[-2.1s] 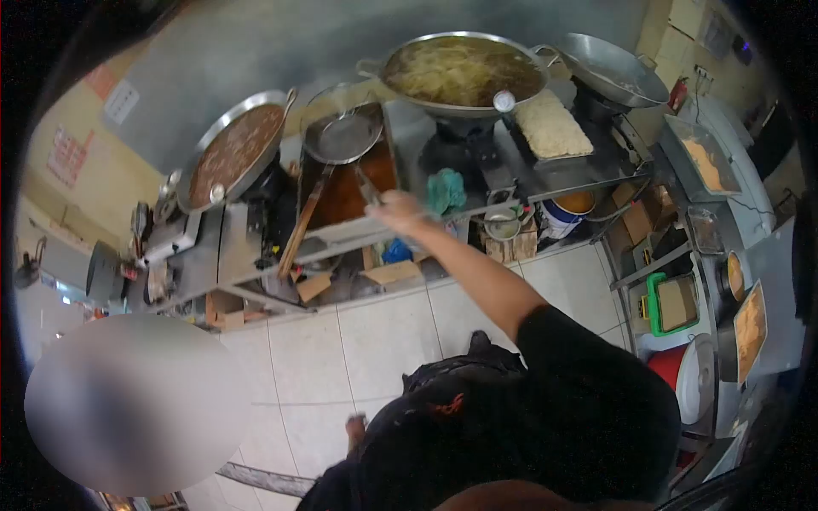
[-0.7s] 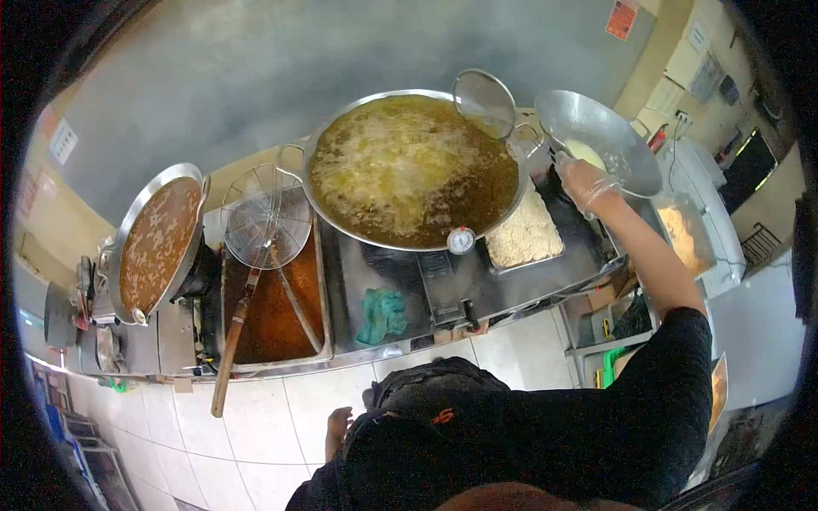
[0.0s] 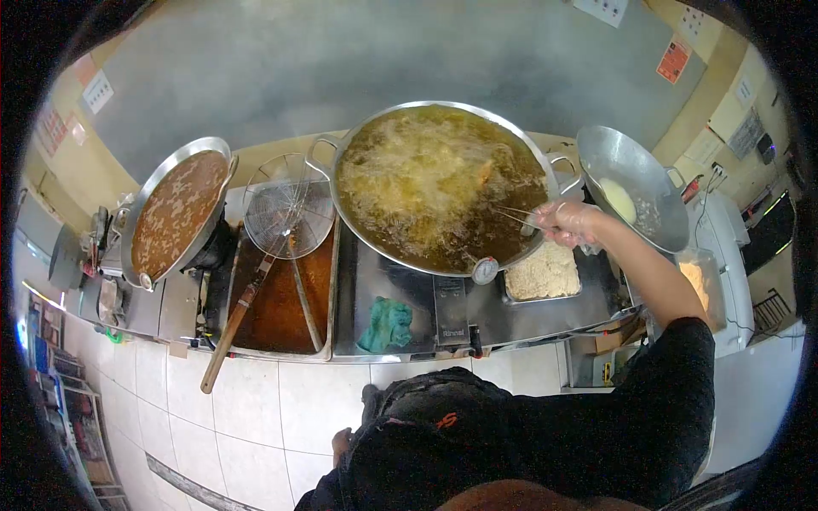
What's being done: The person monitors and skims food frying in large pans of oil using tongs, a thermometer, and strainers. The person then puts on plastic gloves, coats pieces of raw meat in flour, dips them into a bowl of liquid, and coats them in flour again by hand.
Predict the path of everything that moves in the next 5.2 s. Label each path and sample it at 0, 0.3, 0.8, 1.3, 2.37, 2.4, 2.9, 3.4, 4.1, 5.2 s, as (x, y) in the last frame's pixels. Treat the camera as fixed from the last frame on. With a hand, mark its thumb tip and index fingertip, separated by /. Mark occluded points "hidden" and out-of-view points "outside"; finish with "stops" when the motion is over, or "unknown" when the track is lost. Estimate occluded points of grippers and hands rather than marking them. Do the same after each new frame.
fine mesh strainer with wire handle: (470, 202) (451, 198) (447, 178) (482, 155) (538, 145) (540, 146) (534, 199) (458, 226) (431, 212) (479, 189)
dial probe thermometer with red and blue face: (484, 270) (484, 270) (484, 270) (484, 270) (484, 269) (485, 269) (491, 276) (426, 319) (318, 322) (320, 313)
left hand: (351, 431)/(352, 428) (336, 415)/(336, 414) (338, 424)/(337, 423) (337, 436)/(333, 434) (491, 280)/(484, 261) (492, 278)/(484, 260) (498, 274)/(488, 268) (421, 323)/(410, 312) (308, 325)/(290, 309) (310, 313)/(294, 301)
right hand: (540, 222)/(545, 226) (525, 219)/(529, 228) (528, 214)/(535, 221) (564, 220)/(566, 222) (628, 223)/(626, 215) (627, 221)/(624, 214) (592, 238)/(602, 245) (533, 247)/(537, 258) (518, 245)/(518, 256) (587, 276)/(587, 268)

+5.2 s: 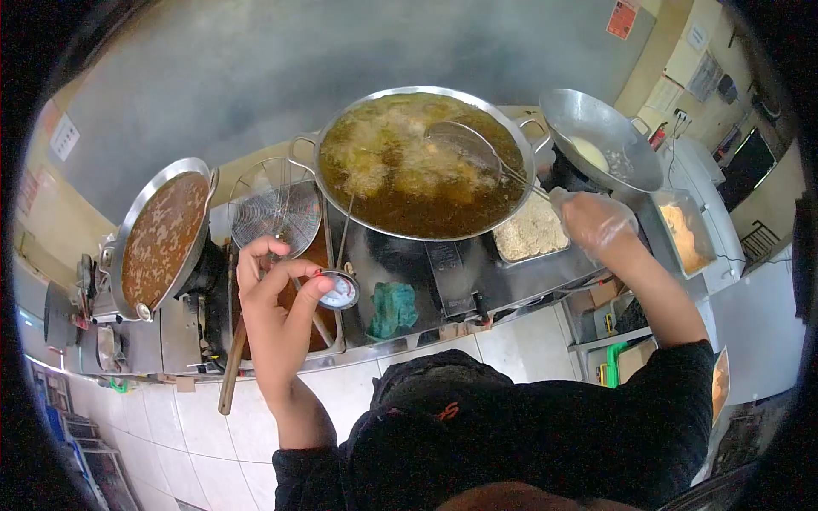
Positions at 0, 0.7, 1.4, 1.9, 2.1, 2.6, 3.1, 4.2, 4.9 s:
fine mesh strainer with wire handle: (463, 153) (500, 99) (436, 153) (425, 167) (412, 163) (448, 131) (443, 122) (472, 108) (421, 111)
dial probe thermometer with red and blue face: (336, 290) (370, 268) (391, 257) (398, 248) (399, 246) (391, 251) (444, 263) (483, 238) (476, 233)
left hand: (332, 284)/(314, 275) (371, 258)/(353, 248) (396, 243)/(379, 240) (404, 231)/(384, 227) (406, 228)/(386, 225) (395, 235)/(377, 232) (447, 251)/(431, 239) (492, 230)/(482, 226) (399, 394)/(397, 384)
right hand: (577, 213)/(575, 207) (604, 168)/(596, 156) (521, 149)/(524, 156) (512, 156)/(519, 159) (515, 152)/(520, 159) (545, 144)/(553, 152) (557, 151)/(556, 152) (596, 211)/(589, 197) (523, 228)/(513, 228)

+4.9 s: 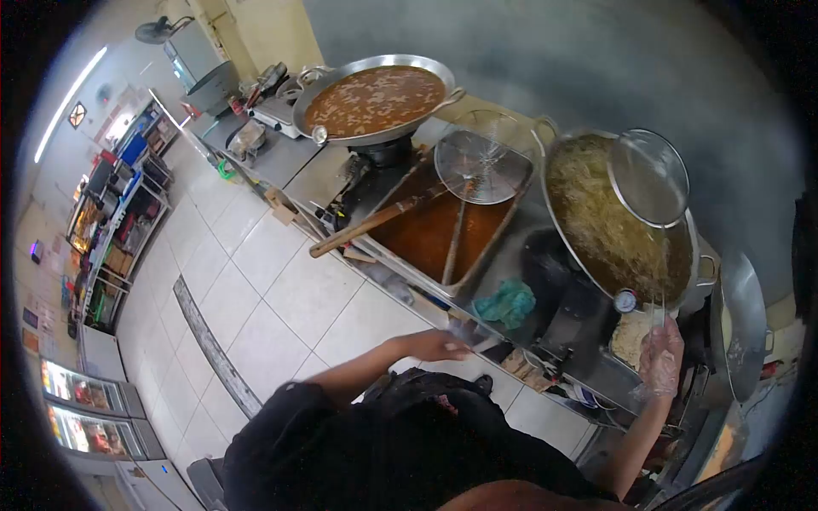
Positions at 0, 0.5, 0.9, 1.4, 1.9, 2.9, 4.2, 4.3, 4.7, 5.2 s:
fine mesh strainer with wire handle: (649, 179) (465, 221) (467, 207) (467, 207) (467, 207) (467, 207) (467, 202) (468, 204) (490, 164) (454, 54)
dial probe thermometer with white face: (320, 134) (320, 134) (320, 134) (309, 133) (301, 178) (596, 274) (581, 259) stops
left hand: (462, 363)/(466, 356) (318, 362)/(322, 371) (308, 315)/(306, 320) (286, 306)/(283, 307) (282, 275)/(284, 277) (304, 365)/(303, 364) (276, 313)/(279, 311) (272, 305)/(275, 304) (274, 281)/(277, 284) (276, 265)/(279, 268)
right hand: (661, 323)/(653, 317) (461, 309)/(465, 312) (327, 150)/(335, 139) (308, 127)/(314, 129) (296, 187)/(301, 185) (602, 266)/(606, 268) (416, 283)/(421, 280) (415, 284)/(423, 277) (397, 270)/(414, 260) (448, 84)/(456, 75)

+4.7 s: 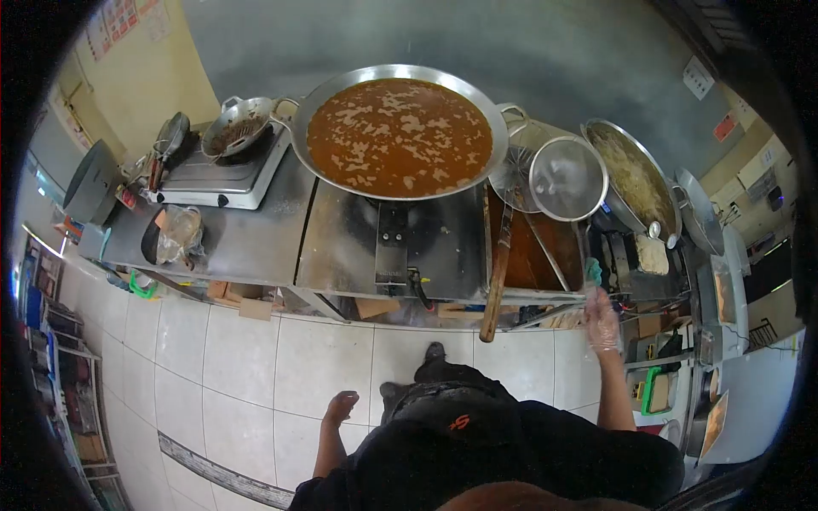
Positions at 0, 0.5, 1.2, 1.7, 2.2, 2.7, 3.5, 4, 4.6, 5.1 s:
fine mesh strainer with wire handle: (567, 179) (457, 62) (466, 163) (394, 181) (362, 154) (354, 147) (369, 156) (395, 161) (522, 163) (553, 229)
left hand: (361, 398)/(359, 398) (347, 380)/(345, 379) (317, 355)/(319, 356) (313, 353)/(314, 353) (291, 354)/(292, 355) (286, 354)/(286, 348) (299, 351)/(301, 343) (323, 363)/(324, 361) (360, 390)/(362, 386) (359, 385)/(360, 379)
right hand: (594, 299)/(595, 285) (549, 114)/(543, 101) (539, 165)/(530, 163) (457, 193)/(465, 205) (421, 198)/(429, 220) (387, 208)/(406, 233) (416, 233)/(431, 253) (501, 228)/(506, 244) (620, 260)/(608, 260) (602, 323)/(603, 310)

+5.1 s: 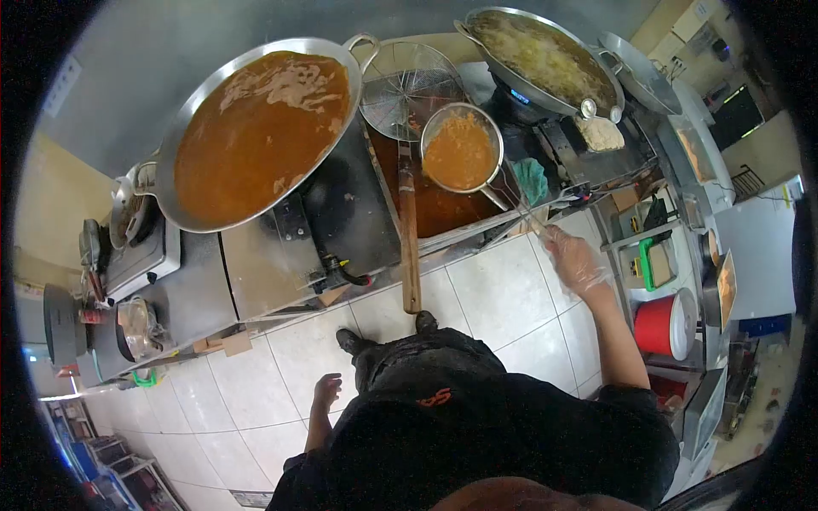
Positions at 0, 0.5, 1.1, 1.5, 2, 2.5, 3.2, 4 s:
fine mesh strainer with wire handle: (461, 148) (446, 151) (436, 161) (428, 162) (447, 129) (290, 26) (275, 141) (179, 189)
left hand: (342, 381)/(342, 374) (311, 389)/(312, 381) (284, 375)/(289, 368) (285, 356)/(294, 356) (282, 356)/(288, 335) (291, 370)/(293, 369) (321, 383)/(321, 382) (298, 384)/(296, 376)
right hand: (553, 246)/(550, 228) (543, 269)/(534, 239) (511, 264)/(509, 242) (497, 270)/(494, 247) (511, 283)/(512, 250) (411, 64)/(405, 46) (358, 108)/(365, 111) (267, 211)/(291, 220)

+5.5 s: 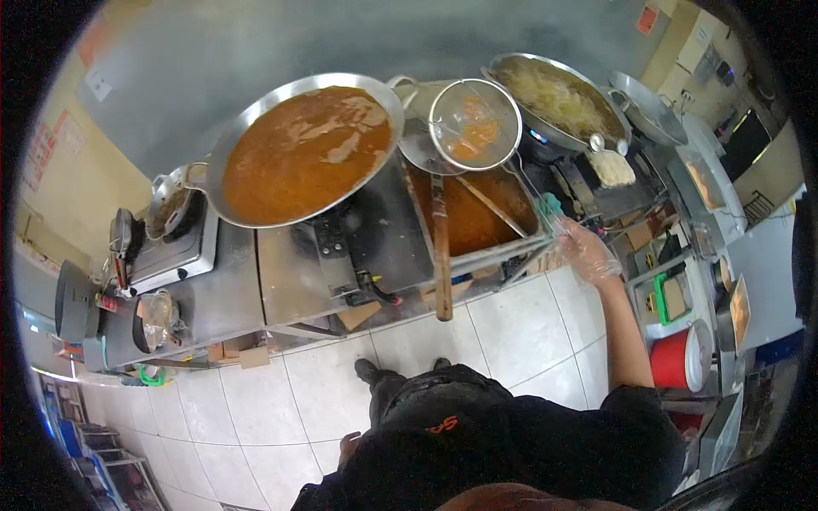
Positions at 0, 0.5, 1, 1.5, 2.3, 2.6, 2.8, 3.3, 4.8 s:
fine mesh strainer with wire handle: (474, 124) (495, 189) (482, 192) (485, 79) (348, 97) (340, 150) (303, 181) (239, 189) (479, 131)
left hand: (363, 441)/(361, 433) (353, 403)/(351, 394) (333, 417)/(330, 408) (298, 372)/(298, 367) (318, 375)/(320, 376) (312, 368)/(315, 369) (312, 371)/(314, 371) (303, 398)/(301, 390) (353, 430)/(353, 423)
right hand: (562, 240)/(560, 222) (568, 262)/(559, 240) (563, 277)/(554, 248) (552, 218)/(555, 196) (433, 93)/(436, 93) (409, 137)/(422, 137) (378, 169)/(393, 168) (324, 201)/(357, 215) (563, 253)/(560, 231)

